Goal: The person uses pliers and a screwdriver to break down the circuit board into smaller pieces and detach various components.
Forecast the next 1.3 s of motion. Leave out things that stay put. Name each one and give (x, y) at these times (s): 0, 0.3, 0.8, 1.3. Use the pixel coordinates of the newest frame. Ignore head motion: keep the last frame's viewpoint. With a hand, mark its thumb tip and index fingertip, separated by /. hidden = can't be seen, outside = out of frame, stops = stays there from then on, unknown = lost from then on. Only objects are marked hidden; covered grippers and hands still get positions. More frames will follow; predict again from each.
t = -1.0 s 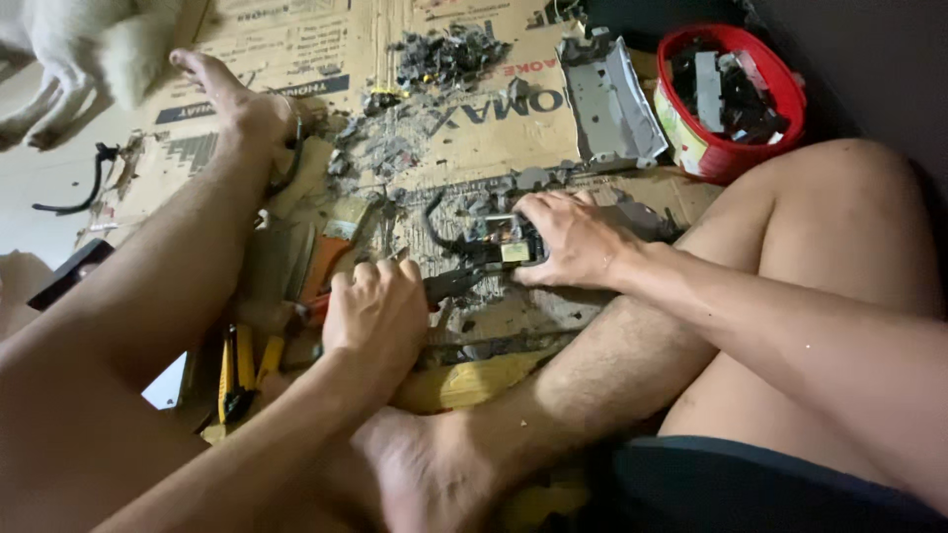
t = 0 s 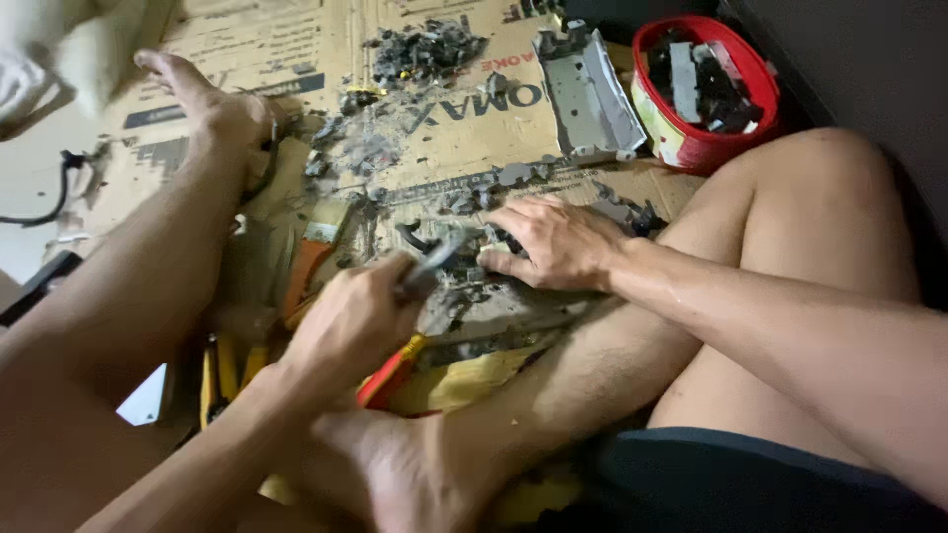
dark metal pliers with red handles: (422, 275) (421, 280) (399, 280) (389, 291)
left hand: (422, 297)/(401, 290) (405, 318)/(391, 307) (399, 318)/(382, 299) (387, 319)/(359, 316)
right hand: (478, 256)/(485, 221) (475, 275)/(471, 222) (514, 210)/(512, 210) (670, 92)/(719, 54)

